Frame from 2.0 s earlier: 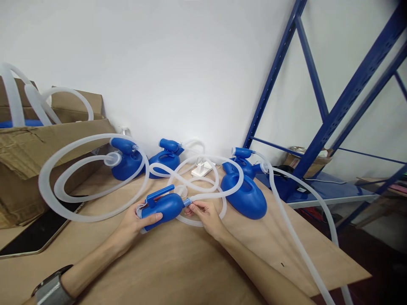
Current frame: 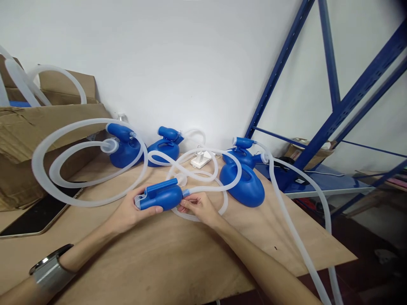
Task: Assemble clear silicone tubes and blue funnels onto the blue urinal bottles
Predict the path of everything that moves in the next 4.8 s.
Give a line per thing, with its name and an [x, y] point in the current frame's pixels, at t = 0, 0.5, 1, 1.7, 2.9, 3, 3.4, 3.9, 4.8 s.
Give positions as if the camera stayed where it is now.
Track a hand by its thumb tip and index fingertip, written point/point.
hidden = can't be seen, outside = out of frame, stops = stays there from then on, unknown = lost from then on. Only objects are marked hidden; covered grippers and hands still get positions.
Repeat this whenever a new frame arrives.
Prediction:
blue funnel with handle: [162, 197] [161, 194] [158, 193] [149, 183] [138, 172] stops
blue urinal bottle: [244, 186] [244, 186] [244, 186] [244, 186] [244, 186] [244, 186] [241, 182] [238, 192] [230, 194]
clear silicone tube with cap: [203, 178] [204, 177] [203, 177] [197, 177] [197, 185] [198, 185] [197, 175] [195, 187] [187, 205]
left hand: [162, 205]/[159, 186] [161, 204]/[156, 190] [161, 196]/[161, 183] [151, 185]/[148, 171] [190, 201]/[201, 182] [197, 204]/[207, 179] [191, 176]/[192, 164] [184, 180]/[180, 160] [204, 181]/[208, 159]
right hand: [180, 198]/[179, 205] [182, 196]/[182, 202] [183, 194]/[180, 200] [186, 194]/[184, 177] [196, 194]/[199, 183] [199, 193]/[204, 183] [236, 161]/[239, 160] [240, 169]/[237, 174] [231, 172]/[228, 174]

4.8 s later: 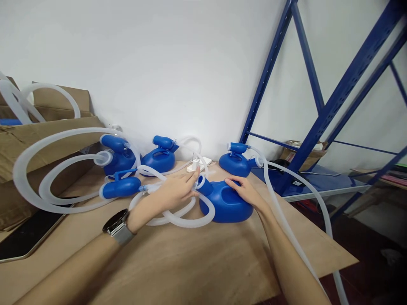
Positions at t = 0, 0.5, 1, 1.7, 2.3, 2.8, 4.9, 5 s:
blue urinal bottle: [226, 202] [226, 205] [225, 205] [226, 207] [225, 210] [225, 209] [228, 212] [228, 212]
clear silicone tube with cap: [181, 217] [179, 224] [176, 228] [178, 231] [177, 218] [176, 220] [172, 230] [169, 229]
left hand: [198, 190]/[202, 167] [207, 200]/[210, 160] [204, 200]/[204, 173] [209, 199]/[218, 171] [206, 176]/[203, 168] [199, 198]/[192, 195] [213, 185]/[208, 197] [205, 202]/[199, 214]
right hand: [225, 179]/[223, 182] [223, 181]/[220, 184] [222, 180]/[219, 185] [222, 182]/[220, 188] [221, 181]/[220, 188] [220, 181]/[219, 190] [223, 182]/[224, 193] [223, 182]/[224, 193]

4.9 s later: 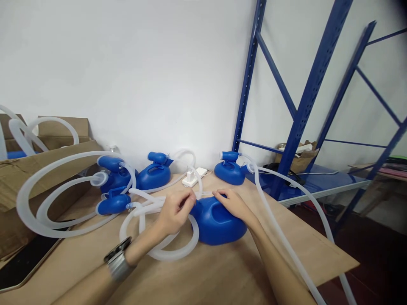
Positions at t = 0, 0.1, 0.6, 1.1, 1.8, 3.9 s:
blue urinal bottle: [219, 221] [220, 221] [219, 220] [218, 220] [218, 219] [216, 212]
clear silicone tube with cap: [159, 241] [158, 242] [154, 227] [154, 225] [153, 221] [160, 207]
left hand: [197, 195]/[194, 207] [192, 212]/[186, 224] [179, 205]/[183, 204] [184, 200]/[184, 201] [181, 196]/[186, 201] [110, 204]/[117, 187]
right hand: [212, 191]/[215, 202] [212, 191]/[215, 202] [212, 191]/[214, 201] [213, 190]/[218, 202] [211, 188]/[214, 199] [199, 188]/[208, 193]

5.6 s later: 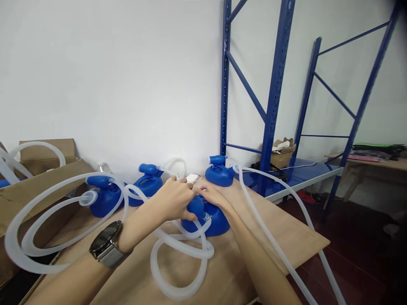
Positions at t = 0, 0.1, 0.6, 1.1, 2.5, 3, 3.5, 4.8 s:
blue funnel with handle: [196, 207] [199, 205] [202, 202] [201, 189] [238, 186] [250, 191] [251, 202] [251, 195]
blue urinal bottle: [213, 220] [216, 221] [215, 223] [206, 228] [230, 217] [240, 229] [256, 247] [245, 235]
clear silicone tube with cap: [180, 249] [183, 252] [182, 268] [178, 242] [192, 180] [190, 196] [192, 217] [191, 211]
left hand: [196, 217]/[192, 200] [202, 214]/[193, 199] [209, 208]/[195, 199] [205, 184]/[194, 186] [152, 227]/[151, 215] [149, 224]/[145, 205] [152, 215]/[156, 204] [160, 215]/[151, 222]
right hand: [193, 188]/[197, 193] [195, 188]/[197, 193] [211, 186]/[206, 191] [210, 186]/[209, 181] [254, 193]/[250, 197] [267, 195]/[260, 194] [269, 201]/[264, 201] [270, 199]/[261, 200]

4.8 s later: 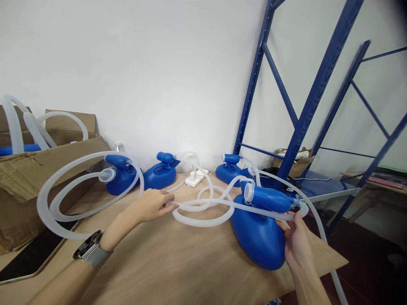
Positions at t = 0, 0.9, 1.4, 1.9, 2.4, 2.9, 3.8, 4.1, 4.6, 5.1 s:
blue funnel with handle: [269, 199] [234, 174] [234, 174] [233, 174] stops
blue urinal bottle: [259, 237] [233, 199] [233, 198] [231, 196] [224, 193] stops
clear silicone tube with cap: [205, 205] [195, 192] [198, 192] [203, 191] [216, 189] stops
blue urinal bottle: [160, 175] [160, 175] [163, 176] [160, 205] [157, 219] [151, 226] [150, 231] [150, 231] [151, 230] [153, 229]
blue funnel with handle: [166, 158] [166, 158] [167, 158] [162, 170] [161, 177] [153, 181] [152, 184] [152, 185] [150, 185] [155, 182]
clear silicone tube: [191, 156] [191, 156] [191, 156] [192, 169] [194, 165] [192, 168] [197, 166] [196, 165] [197, 167] [200, 177]
left hand: [177, 203]/[167, 209] [151, 172]/[154, 173] [163, 169]/[162, 164] [166, 187]/[160, 181] [168, 174]/[158, 172] [162, 177]/[151, 180] [170, 169]/[168, 176] [171, 169]/[170, 174] [170, 176]/[169, 179] [169, 187]/[165, 183]
right hand: [293, 207]/[280, 207] [249, 174]/[247, 180] [247, 177]/[252, 177] unknown

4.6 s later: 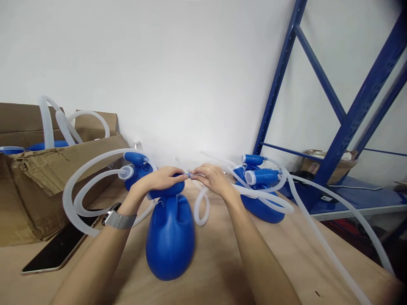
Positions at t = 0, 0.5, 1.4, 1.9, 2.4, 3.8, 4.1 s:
blue funnel with handle: [169, 186] [174, 182] [175, 183] [178, 183] [173, 181] [165, 181] [165, 181]
clear silicone tube: [218, 168] [222, 179] [231, 188] [246, 189] [215, 182] [189, 191] [194, 196]
left hand: [189, 177]/[187, 180] [188, 188]/[183, 184] [190, 197]/[182, 186] [192, 197]/[186, 183] [186, 189]/[184, 179] [225, 190]/[235, 181] [221, 210]/[237, 196]
right hand: [191, 177]/[191, 175] [188, 183]/[182, 167] [182, 187]/[196, 185] [190, 174]/[205, 178] [213, 172]/[213, 159] [209, 168]/[193, 156] [232, 167]/[231, 179]

